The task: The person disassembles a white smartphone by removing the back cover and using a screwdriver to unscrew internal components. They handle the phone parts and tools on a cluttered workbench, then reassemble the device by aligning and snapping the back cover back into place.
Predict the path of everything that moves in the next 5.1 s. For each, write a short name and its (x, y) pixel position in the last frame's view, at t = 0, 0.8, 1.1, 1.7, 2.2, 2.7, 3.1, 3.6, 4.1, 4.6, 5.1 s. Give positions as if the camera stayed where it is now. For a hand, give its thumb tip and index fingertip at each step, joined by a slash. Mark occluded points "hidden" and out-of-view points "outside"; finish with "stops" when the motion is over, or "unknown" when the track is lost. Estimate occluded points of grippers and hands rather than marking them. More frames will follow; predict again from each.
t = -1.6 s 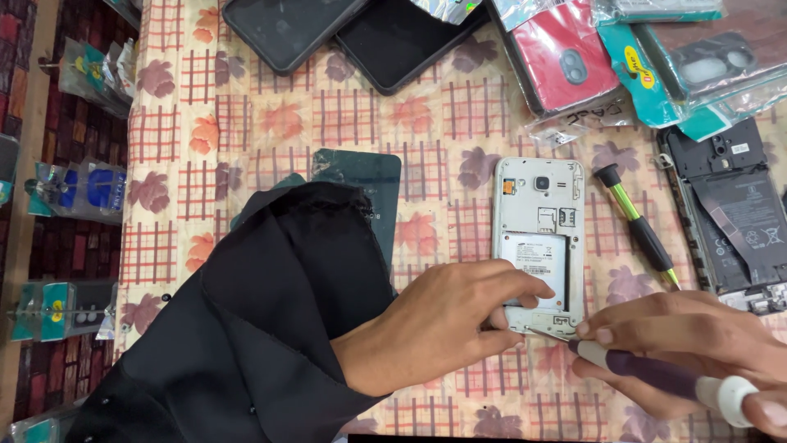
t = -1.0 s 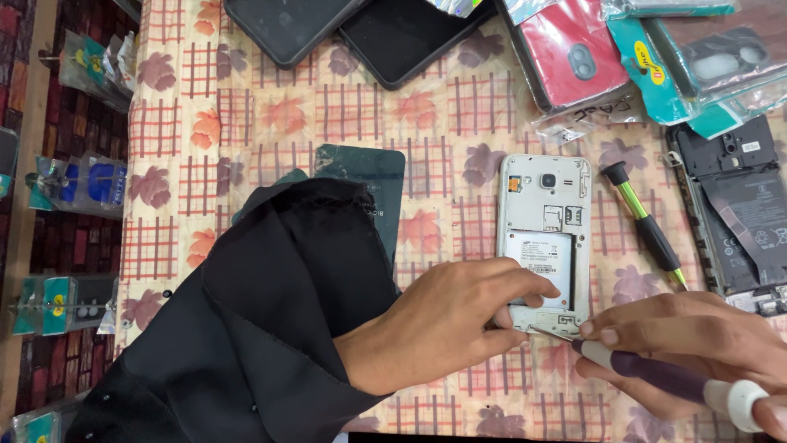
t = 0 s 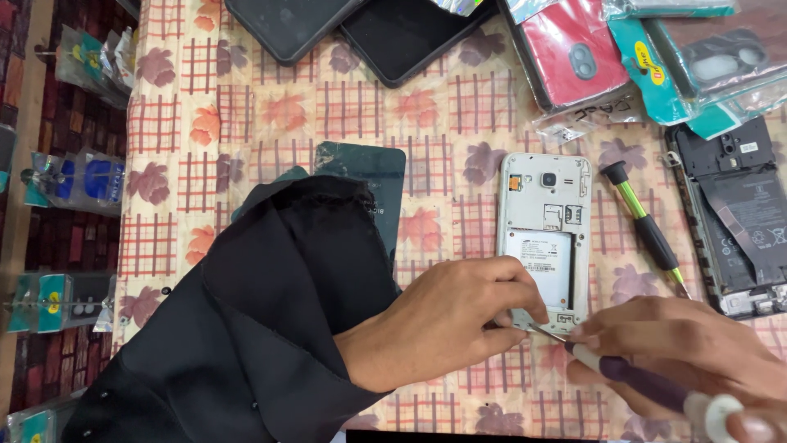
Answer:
purple and white screwdriver: (630, 375) (609, 404) (610, 392) (610, 368) (604, 347) (609, 379) (609, 379) (607, 354) (615, 367) (676, 381) (707, 367)
left hand: (514, 338)/(537, 320) (491, 286)/(513, 237) (460, 205)/(469, 178) (430, 210)/(453, 193) (517, 286)/(521, 271) (530, 295)/(517, 282) (530, 299)/(518, 278) (530, 304)/(523, 282) (532, 303)/(522, 285) (532, 307)/(528, 280) (530, 309)/(533, 275)
right hand: (699, 368)/(600, 340) (580, 395)/(570, 365) (559, 369)/(548, 345) (623, 410)/(601, 391) (666, 397)/(600, 354) (597, 407)/(557, 350) (587, 394)/(569, 339) (639, 371)/(549, 328) (565, 387)/(543, 342) (617, 378)/(602, 354) (654, 389)/(637, 342)

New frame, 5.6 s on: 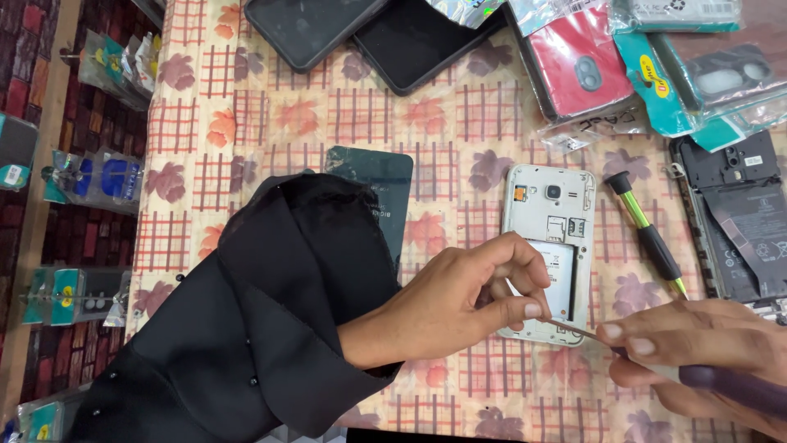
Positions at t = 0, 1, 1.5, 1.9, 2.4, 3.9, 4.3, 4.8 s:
purple and white screwdriver: (707, 378) (701, 393) (628, 374) (625, 376) (618, 368) (620, 369) (595, 362) (671, 356)
left hand: (538, 311)/(537, 280) (539, 307)/(543, 277) (512, 257)/(514, 259) (497, 245)/(508, 242) (493, 240)/(508, 238) (494, 241)/(509, 238) (494, 243)/(510, 238) (509, 303)/(529, 288)
right hand: (654, 389)/(649, 342) (661, 397)/(622, 337) (614, 395)/(567, 339) (589, 353)/(565, 329) (592, 387)/(556, 337) (585, 364)/(564, 328) (649, 371)/(561, 348) (601, 373)/(605, 332)

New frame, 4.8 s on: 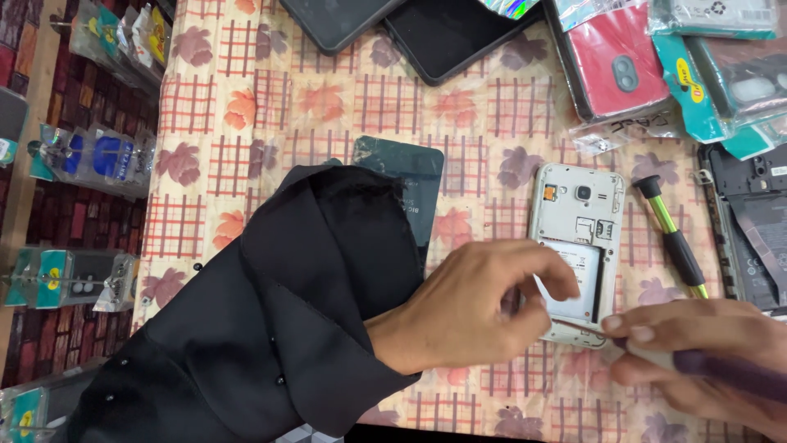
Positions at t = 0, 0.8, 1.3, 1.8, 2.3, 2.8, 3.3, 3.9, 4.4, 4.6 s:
purple and white screwdriver: (701, 364) (741, 391) (736, 408) (662, 397) (649, 388) (644, 396) (628, 368) (608, 383) (633, 380) (624, 382)
left hand: (541, 304)/(561, 290) (567, 331)/(581, 320) (570, 342)/(586, 300) (560, 319)/(552, 242) (564, 315)/(551, 241) (566, 310)/(552, 240) (564, 302)/(557, 236) (520, 216)/(524, 195) (482, 232)/(497, 225) (488, 220)/(496, 213)
right hand: (624, 377)/(636, 337) (663, 390)/(680, 359) (682, 408)/(674, 370) (623, 365)/(606, 357) (609, 387)/(581, 346) (608, 377)/(593, 358) (623, 388)/(574, 330) (605, 414)/(586, 365) (605, 411)/(602, 342) (607, 438)/(633, 400)

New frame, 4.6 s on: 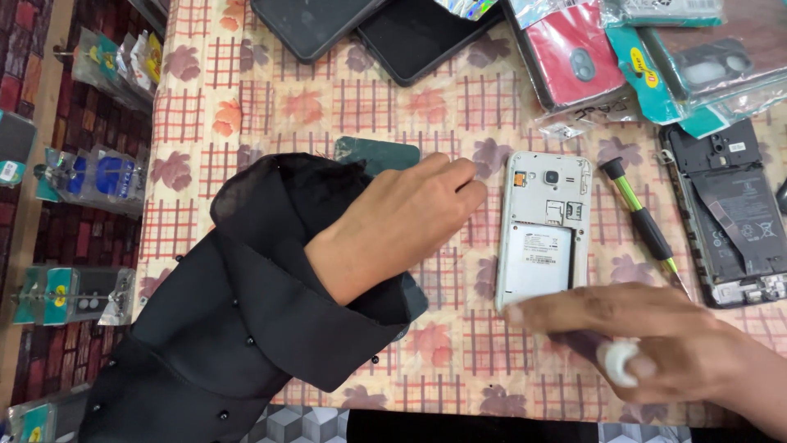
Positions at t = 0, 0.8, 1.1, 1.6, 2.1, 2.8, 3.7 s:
purple and white screwdriver: (575, 341) (580, 322) (581, 325) (581, 305) (575, 338) (637, 328) (652, 316)
left hand: (454, 205)/(461, 198) (506, 248)/(514, 225) (515, 263)/(516, 230) (526, 264)/(530, 227) (509, 242)/(517, 208) (518, 264)/(540, 222) (527, 285)/(558, 235)
right hand: (567, 397)/(578, 352) (568, 385)/(570, 308) (561, 386)/(563, 316) (563, 331)/(575, 308) (598, 348)/(553, 310) (573, 320)/(568, 297) (594, 313)/(596, 292)

